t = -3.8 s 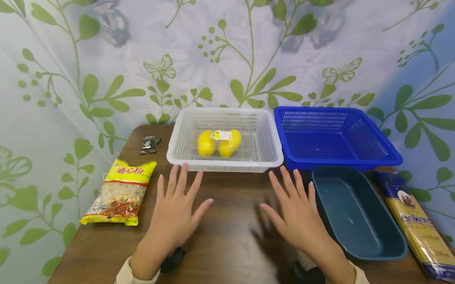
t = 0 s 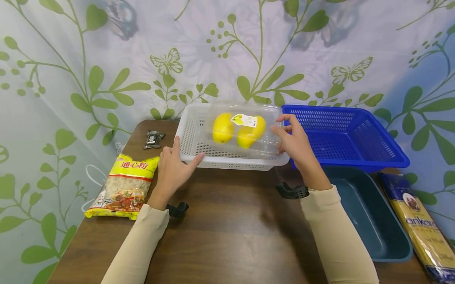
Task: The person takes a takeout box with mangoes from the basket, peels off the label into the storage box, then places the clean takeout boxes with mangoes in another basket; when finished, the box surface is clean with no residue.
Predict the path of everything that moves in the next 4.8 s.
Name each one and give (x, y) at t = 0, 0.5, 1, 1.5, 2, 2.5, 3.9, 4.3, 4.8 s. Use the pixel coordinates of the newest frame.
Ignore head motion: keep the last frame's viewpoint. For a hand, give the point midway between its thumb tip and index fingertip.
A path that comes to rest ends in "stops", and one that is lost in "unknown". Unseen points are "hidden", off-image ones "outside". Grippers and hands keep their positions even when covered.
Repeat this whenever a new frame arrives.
clear plastic takeout box with two mangoes: (243, 130) (255, 138) (259, 163) (255, 205) (255, 214) (261, 213) stops
white and yellow mango label sticker: (244, 120) (256, 130) (259, 155) (254, 196) (257, 207) stops
left hand: (192, 146) (192, 145) (192, 146) (192, 146) (192, 146) (192, 146) (190, 172) (222, 195) (230, 202)
right hand: (278, 123) (294, 132) (301, 155) (297, 188) (298, 204) stops

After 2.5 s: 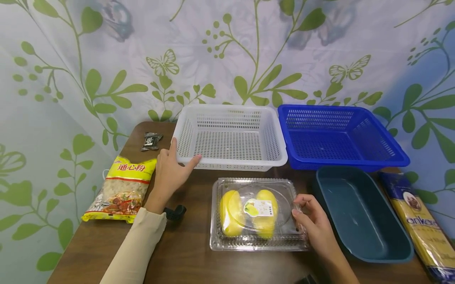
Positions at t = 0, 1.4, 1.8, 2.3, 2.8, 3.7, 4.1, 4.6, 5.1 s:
left hand: (189, 147) (187, 174) (220, 196) (227, 204) stops
right hand: (298, 207) (296, 206) (296, 207) (295, 206) (295, 205) (292, 202) (271, 211) stops

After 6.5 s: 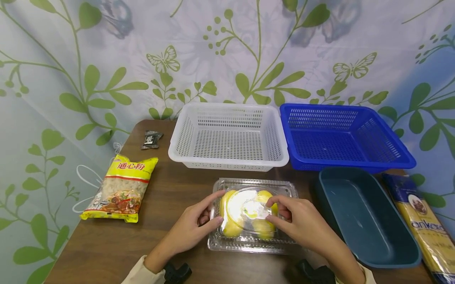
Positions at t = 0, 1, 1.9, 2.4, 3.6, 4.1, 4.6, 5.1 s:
white and yellow mango label sticker: (257, 210) (257, 211) (257, 213) (257, 214) (258, 214) (270, 207) (297, 208) (354, 208)
right hand: (270, 215) (263, 214) (265, 217) (263, 220) (262, 220) (276, 214) (305, 214) (364, 215)

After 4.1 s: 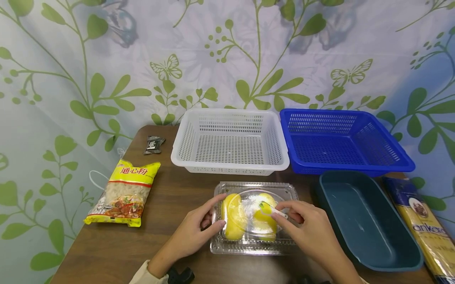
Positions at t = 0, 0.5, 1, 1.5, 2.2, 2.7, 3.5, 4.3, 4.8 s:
white and yellow mango label sticker: (271, 210) (298, 210) (354, 211) (359, 218) (356, 226) stops
right hand: (277, 216) (305, 216) (364, 217) (371, 224) (379, 213) (371, 196) (377, 165) stops

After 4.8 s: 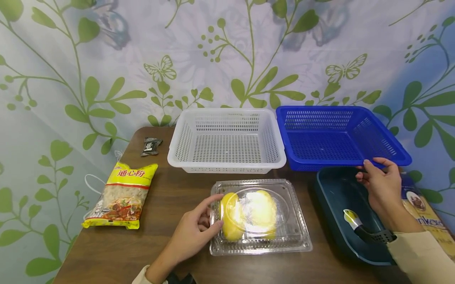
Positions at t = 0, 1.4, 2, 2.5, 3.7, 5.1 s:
clear plastic takeout box with two mangoes: (259, 215) (272, 159) (284, 129) (304, 121) (327, 133) (330, 139)
left hand: (226, 209) (235, 148) (251, 120) (274, 109) (309, 117) (313, 124)

